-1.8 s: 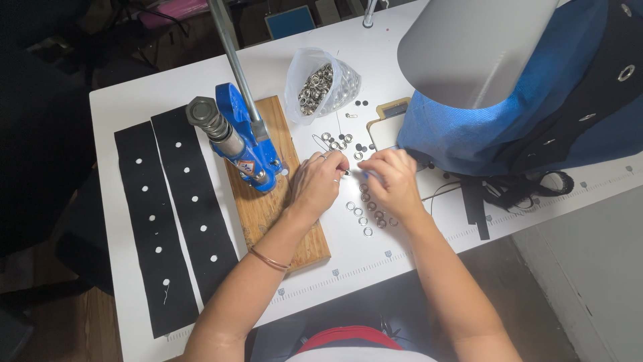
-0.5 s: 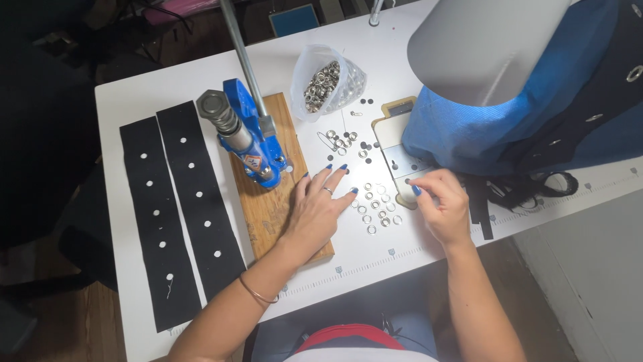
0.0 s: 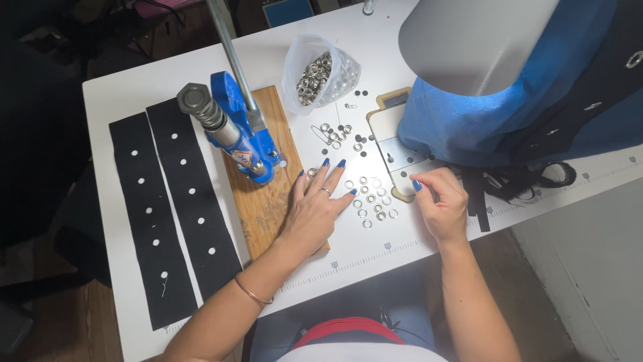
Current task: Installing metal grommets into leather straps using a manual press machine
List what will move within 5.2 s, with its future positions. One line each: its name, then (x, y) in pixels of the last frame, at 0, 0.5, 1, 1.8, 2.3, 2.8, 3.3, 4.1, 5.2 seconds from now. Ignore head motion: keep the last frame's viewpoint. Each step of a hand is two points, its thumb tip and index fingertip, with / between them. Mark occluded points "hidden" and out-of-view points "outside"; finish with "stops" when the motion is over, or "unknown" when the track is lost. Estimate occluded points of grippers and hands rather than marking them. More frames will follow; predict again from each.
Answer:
left hand: (333, 206)/(351, 199) (339, 213)/(355, 212) (346, 226)/(362, 229) (359, 185)/(341, 151) (350, 135)/(345, 129) (377, 129)/(377, 120) (379, 128)/(379, 118) (383, 130)/(383, 126) (339, 190)/(340, 179)

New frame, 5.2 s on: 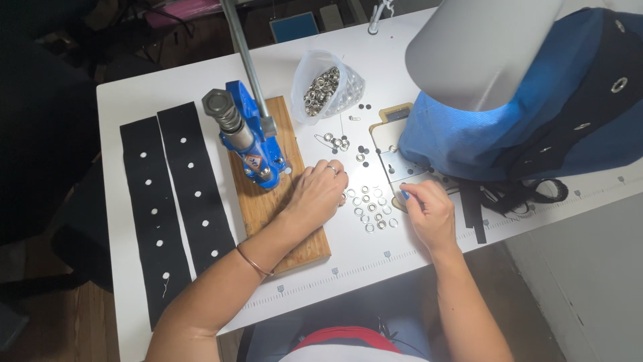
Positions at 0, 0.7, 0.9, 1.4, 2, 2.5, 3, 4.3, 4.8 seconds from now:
silver metal grommet: hidden hidden (393, 150) (349, 211) (347, 208) stops
left hand: (339, 198)/(340, 188) (393, 155)/(391, 146) (393, 153)/(388, 145) (347, 214)/(345, 208) (346, 203)/(347, 192) (355, 160)/(358, 154) (356, 162)/(356, 157) (342, 147)/(342, 141) (347, 154)/(346, 148)

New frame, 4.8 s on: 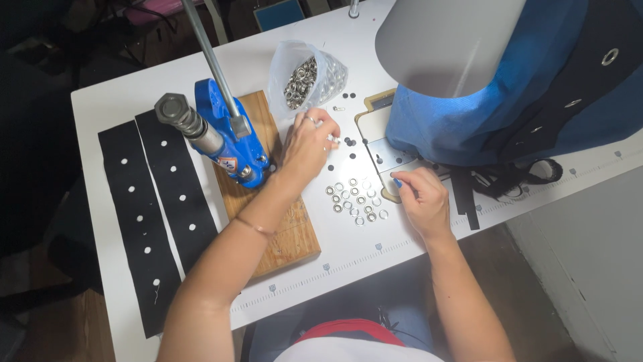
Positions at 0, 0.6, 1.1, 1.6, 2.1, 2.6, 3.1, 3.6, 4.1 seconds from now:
silver metal grommet: (333, 139) (340, 213) (344, 220) stops
silver metal grommet: hidden (311, 131) (311, 131) (322, 131) (353, 225) (351, 227) stops
left hand: (334, 146)/(333, 140) (340, 221)/(341, 214) (329, 177)/(333, 165) (325, 139)/(321, 135) (362, 231)/(355, 232) (345, 256)/(345, 253) (355, 266)/(351, 233) (358, 211)/(339, 178) (391, 188)/(375, 151)
right hand: (398, 180)/(392, 176) (398, 181)/(393, 178) (399, 181)/(393, 178) (399, 181)/(393, 177) (397, 181)/(392, 177) (398, 183)/(392, 180) (401, 182)/(394, 179) (358, 186)/(374, 149) (439, 194)/(429, 179)

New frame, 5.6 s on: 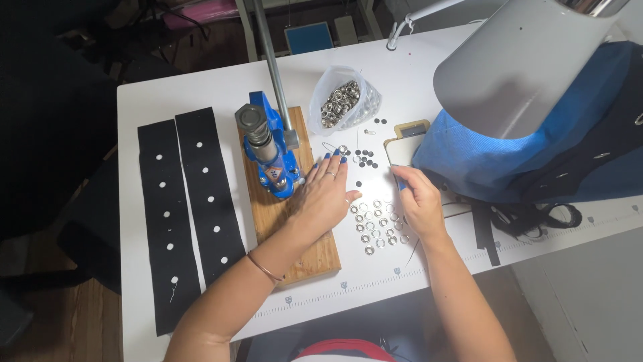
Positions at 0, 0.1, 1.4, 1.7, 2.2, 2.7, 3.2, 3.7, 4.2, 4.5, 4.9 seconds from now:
left hand: (359, 191)/(344, 163) (355, 187)/(345, 161) (378, 160)/(382, 158) (385, 155)/(387, 155) (393, 146)/(391, 145) (375, 165)/(385, 158) (372, 164)/(380, 154) (376, 158)/(380, 152) (377, 163)/(377, 149) (361, 159)/(367, 146) (357, 155)/(365, 144)
right hand: (407, 187)/(393, 168) (410, 186)/(393, 171) (414, 183)/(403, 174) (413, 183)/(403, 172) (413, 181)/(404, 171) (414, 181)/(406, 171) (412, 170)/(401, 160) (408, 171)/(400, 164) (409, 175)/(403, 166) stops

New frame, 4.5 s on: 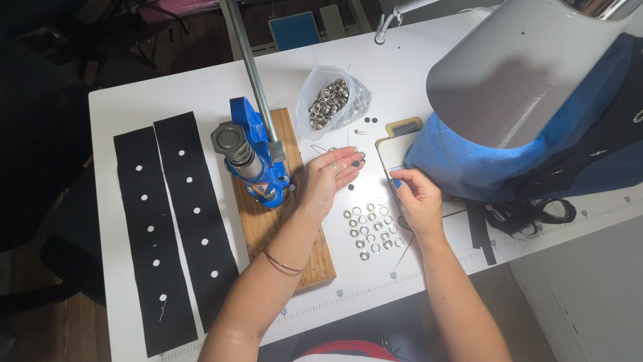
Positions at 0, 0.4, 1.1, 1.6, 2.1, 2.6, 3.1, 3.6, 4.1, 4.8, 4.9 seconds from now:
left hand: (347, 165)/(354, 150) (344, 160)/(352, 147) (341, 159)/(348, 147) (338, 158)/(346, 145) (340, 157)/(348, 145) (338, 157)/(347, 145) (336, 155)/(339, 141) (329, 152)/(329, 135) (330, 158)/(343, 140) (325, 163)/(329, 153) (328, 164)/(330, 154)
right hand: (398, 181)/(393, 173) (397, 181)/(392, 174) (395, 182)/(389, 176) (395, 182)/(390, 176) (395, 182)/(389, 177) (394, 181)/(388, 176) (395, 180)/(386, 170) (376, 154)/(368, 119) (391, 178)/(378, 139) (392, 171)/(373, 137) (392, 171)/(371, 139)

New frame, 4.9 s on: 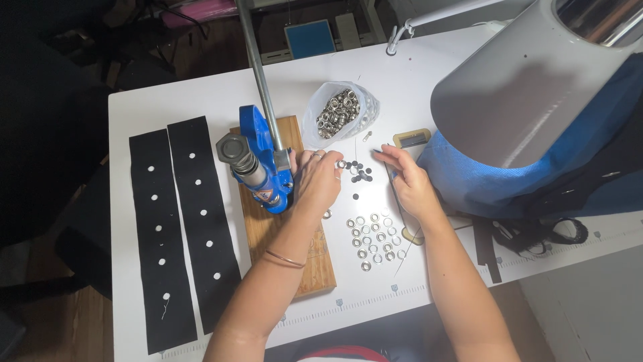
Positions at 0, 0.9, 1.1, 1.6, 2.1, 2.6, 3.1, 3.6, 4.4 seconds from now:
blue fabric bag: (548, 173) (548, 173) (548, 173) (548, 173) (548, 173) (585, 149) (577, 155) stops
black thread: (404, 256) (404, 256) (404, 256) (415, 240) (440, 250) stops
left hand: (337, 170)/(340, 160) (330, 171)/(332, 166) (341, 176)/(338, 170) (351, 170)/(352, 170) (351, 166)/(362, 158) (428, 200)/(441, 195) (439, 225)/(464, 207) (411, 241)/(448, 217) (359, 204)/(379, 188)
right hand: (400, 180)/(381, 147) (396, 176)/(381, 151) (398, 177)/(381, 151) (437, 243)/(426, 228) (471, 261)/(467, 249) (507, 230)/(509, 203) (476, 241)/(469, 214) (489, 262)/(480, 238) (450, 222)/(450, 224)

